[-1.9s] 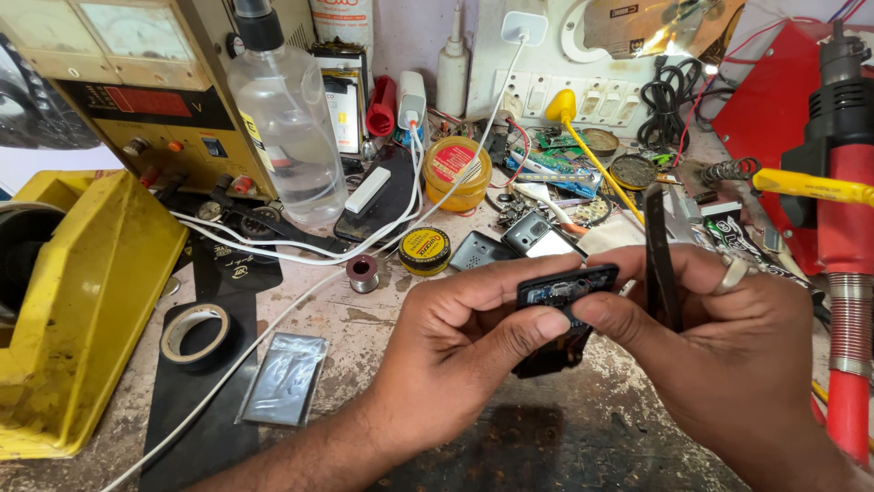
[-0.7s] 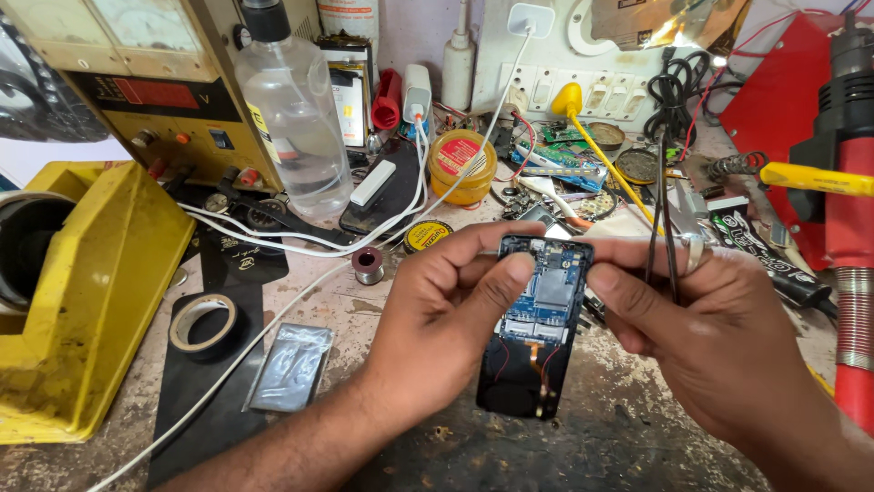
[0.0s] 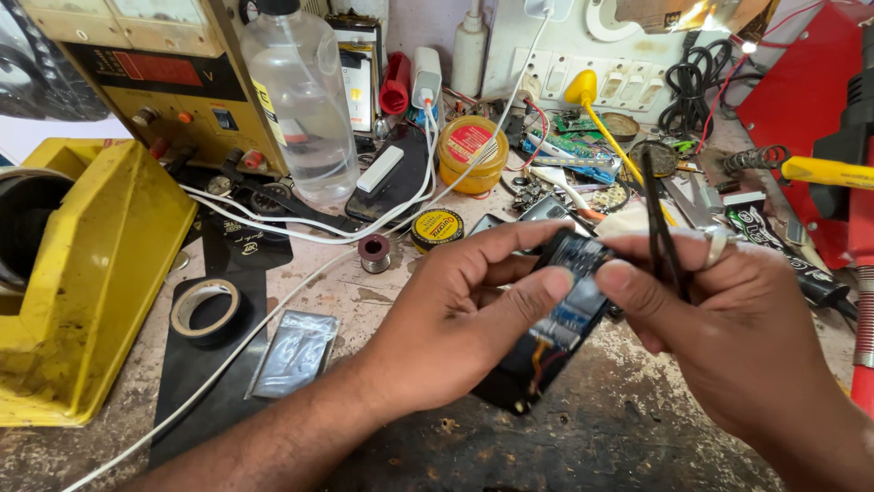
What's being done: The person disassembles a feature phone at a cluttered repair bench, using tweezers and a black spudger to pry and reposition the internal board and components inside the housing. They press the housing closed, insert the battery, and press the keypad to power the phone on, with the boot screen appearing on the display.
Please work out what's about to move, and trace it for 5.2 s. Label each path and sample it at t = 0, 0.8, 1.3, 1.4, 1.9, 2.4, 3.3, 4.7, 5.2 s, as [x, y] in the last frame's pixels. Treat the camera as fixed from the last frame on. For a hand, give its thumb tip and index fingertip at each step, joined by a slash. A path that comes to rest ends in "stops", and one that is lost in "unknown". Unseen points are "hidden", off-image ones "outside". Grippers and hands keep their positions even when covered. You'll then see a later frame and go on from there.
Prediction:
black feature phone body: [546, 321] [578, 251] [572, 283] [569, 291] [554, 278] [576, 248] [591, 212] [574, 212] [591, 219]
dark metal tweezers: [661, 230] [700, 208] [693, 249] [647, 269] [626, 281] [655, 243] [656, 251] [676, 241] [659, 253]
left hand: [556, 288]/[568, 241] [550, 293]/[553, 256] [543, 308]/[559, 263] [544, 312]/[539, 246] [529, 260]/[539, 219] [569, 301]/[574, 232] [557, 301]/[556, 229] [553, 299]/[529, 178] [557, 304]/[546, 197]
right hand: [613, 283]/[612, 254] [629, 271]/[641, 253] [610, 307]/[624, 246] [598, 311]/[605, 272] [602, 312]/[607, 292] [614, 280]/[605, 269] [610, 299]/[606, 288] [624, 280]/[603, 266] [609, 283]/[601, 279]

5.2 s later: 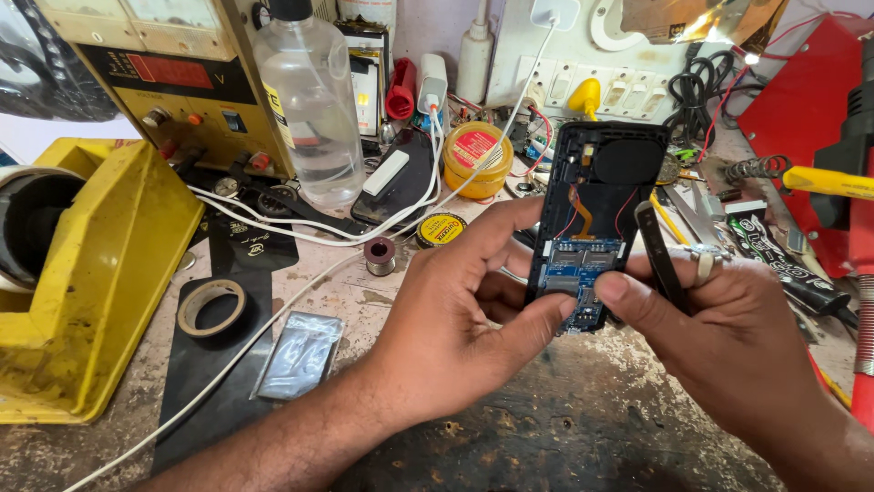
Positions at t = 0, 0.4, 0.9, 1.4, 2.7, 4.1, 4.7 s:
black feature phone body: [594, 225] [569, 219] [527, 234] [587, 302] [626, 220] [581, 287] [584, 275]
dark metal tweezers: [661, 260] [661, 250] [616, 358] [651, 394] [833, 242] [740, 309] [713, 278]
left hand: [560, 308]/[550, 202] [556, 295]/[545, 206] [535, 266]/[457, 156] [561, 276]/[584, 264] [586, 323]/[454, 151] [561, 301]/[582, 264] [553, 289]/[569, 195]
right hand: [611, 289]/[603, 285] [618, 276]/[601, 269] [585, 341]/[581, 286] [589, 350]/[618, 307] [742, 240]/[742, 225] [615, 319]/[630, 288] [641, 312]/[636, 293]

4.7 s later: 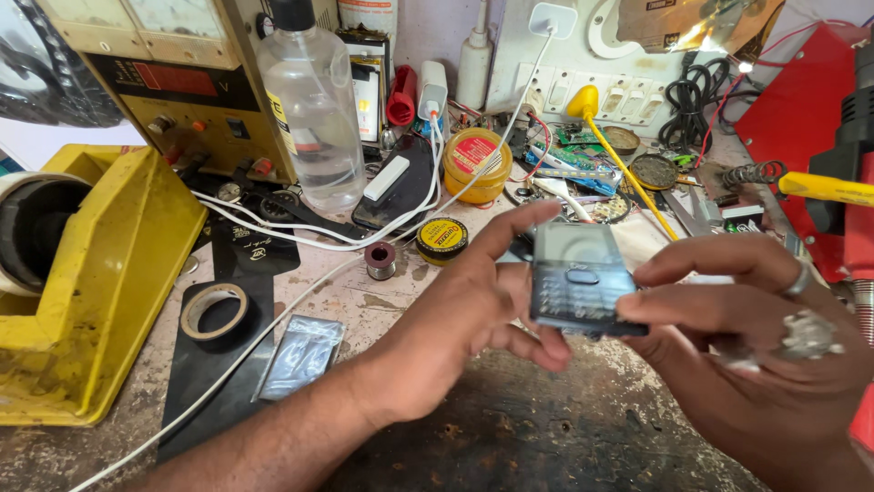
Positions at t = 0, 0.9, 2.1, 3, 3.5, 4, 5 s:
black feature phone body: [582, 279] [548, 205] [566, 227] [445, 179] [460, 212] [526, 249] [563, 255]
dark metal tweezers: [706, 278] [681, 249] [686, 245] [580, 398] stops
black rear housing frame: [568, 244] [568, 244] [568, 244] [568, 244] [602, 230] [566, 246] [578, 253]
left hand: [551, 293]/[568, 200] [561, 294]/[570, 182] [560, 315]/[592, 215] [441, 217]/[447, 163] [428, 192]/[494, 179] [516, 251]/[546, 183] [561, 314]/[553, 170]
right hand: [639, 316]/[634, 297] [615, 306]/[598, 289] [627, 309]/[616, 286] [592, 321]/[610, 292] [600, 270]/[631, 212] [560, 352]/[613, 204] [560, 367]/[613, 210]

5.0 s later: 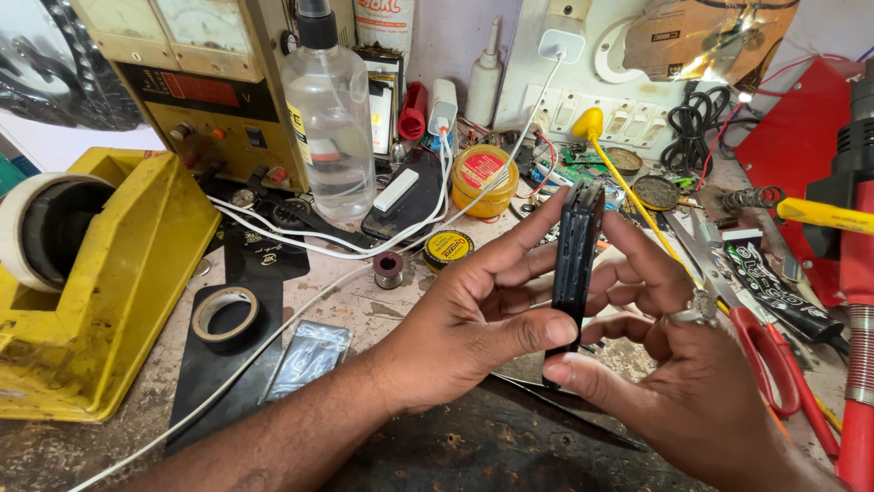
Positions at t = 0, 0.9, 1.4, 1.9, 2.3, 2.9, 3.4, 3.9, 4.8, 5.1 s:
black feature phone body: [567, 271] [583, 283] [591, 309] [585, 319] [594, 335] [601, 303] [604, 332] [600, 309] [585, 279] [577, 274]
black rear housing frame: [583, 268] [592, 267] [593, 296] [586, 307] [596, 324] [603, 295] [606, 327] [600, 304] [587, 269] [577, 268]
left hand: [563, 328]/[559, 188] [570, 315]/[584, 253] [574, 332]/[586, 285] [573, 343]/[579, 300] [587, 356]/[589, 315] [570, 328]/[581, 270] [575, 347]/[589, 292] [572, 336]/[580, 288] [548, 310]/[557, 242] [547, 297]/[554, 247]
right hand: [561, 381]/[616, 228] [621, 316]/[613, 276] [619, 338]/[627, 277] [613, 347]/[620, 294] [621, 353]/[640, 306] [655, 321]/[659, 274] [610, 346]/[620, 313] [615, 318]/[628, 274] [645, 292]/[630, 268] [632, 307]/[636, 258]

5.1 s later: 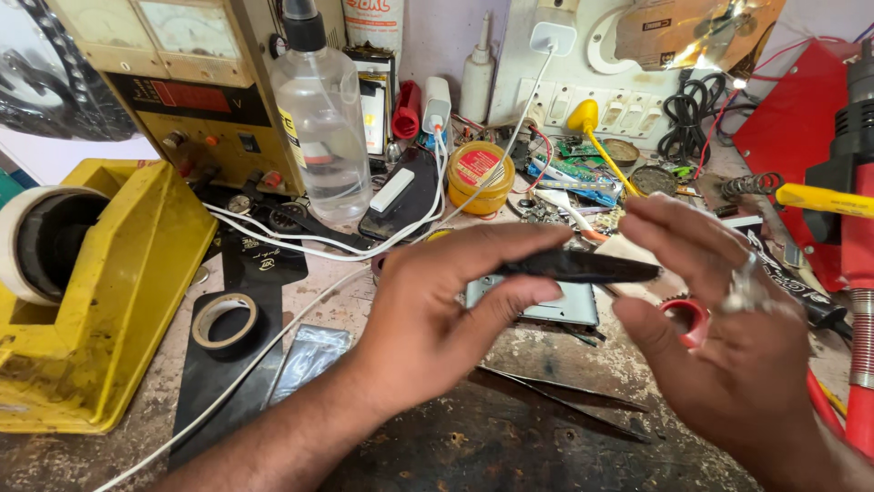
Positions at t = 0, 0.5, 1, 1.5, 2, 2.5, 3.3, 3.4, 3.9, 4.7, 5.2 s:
black feature phone body: [576, 268] [597, 309] [608, 327] [609, 319] [600, 287] [600, 323] [597, 272] [582, 261] [557, 258] [504, 243] [487, 236]
black rear housing frame: [576, 262] [598, 303] [608, 323] [610, 316] [600, 284] [600, 325] [598, 278] [582, 265] [557, 258] [504, 243] [488, 231]
left hand: [547, 293]/[552, 242] [572, 337]/[581, 277] [577, 349]/[602, 292] [577, 341]/[586, 276] [569, 327]/[570, 264] [578, 350]/[591, 303] [551, 296]/[560, 257] [534, 268]/[540, 219] [518, 257]/[525, 232] [528, 289]/[537, 226] [449, 224]/[515, 223]
right hand: [633, 299]/[636, 250] [643, 331]/[664, 290] [627, 338]/[646, 299] [605, 352]/[620, 289] [667, 282]/[665, 254] [612, 336]/[625, 296] [643, 300]/[643, 248] [649, 274]/[643, 231] [664, 251]/[615, 229] [595, 288]/[566, 250] outside

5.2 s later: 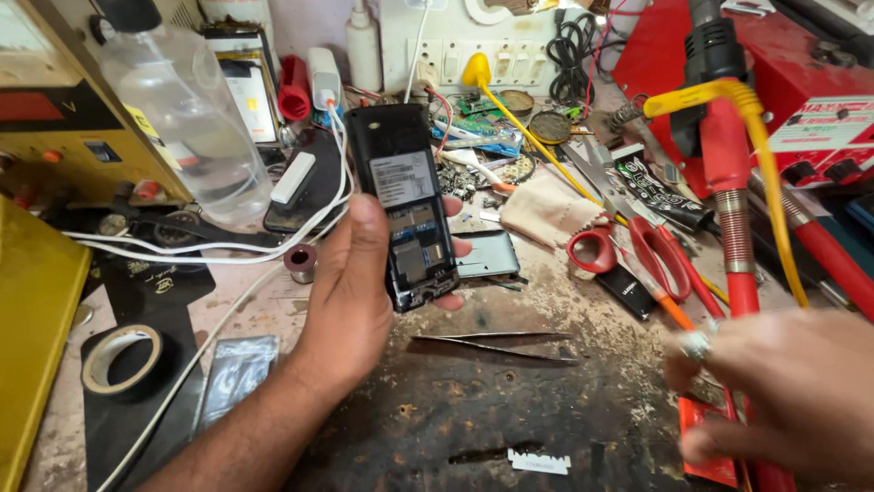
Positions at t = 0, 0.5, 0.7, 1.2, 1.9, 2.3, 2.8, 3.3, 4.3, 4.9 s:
black feature phone body: [403, 208] [445, 202] [456, 201] [459, 206] [463, 204] [462, 203] [469, 215] [469, 211] [464, 208] [461, 203]
black rear housing frame: [403, 202] [446, 198] [457, 195] [458, 199] [462, 199] [462, 198] [469, 209] [469, 204] [465, 201] [461, 196]
red phone battery: [706, 440] [649, 331] [509, 181] [473, 204] [466, 202] [460, 212] [456, 240] [447, 243] stops
left hand: [360, 204]/[430, 189] [407, 196]/[470, 194] [416, 197]/[478, 197] [421, 197]/[480, 212] [425, 203]/[476, 203] [429, 209]/[473, 206] [450, 224]/[485, 209] [445, 219]/[488, 211] [441, 215]/[483, 205] [443, 213]/[480, 197]
right hand: [691, 442]/[694, 392] [670, 330]/[658, 300] [567, 177]/[552, 132] [515, 184]/[499, 159] [510, 206]/[520, 191] [515, 217]/[499, 153] [490, 234]/[484, 200] [500, 237]/[489, 186] [493, 235]/[482, 183] [489, 238]/[482, 187]

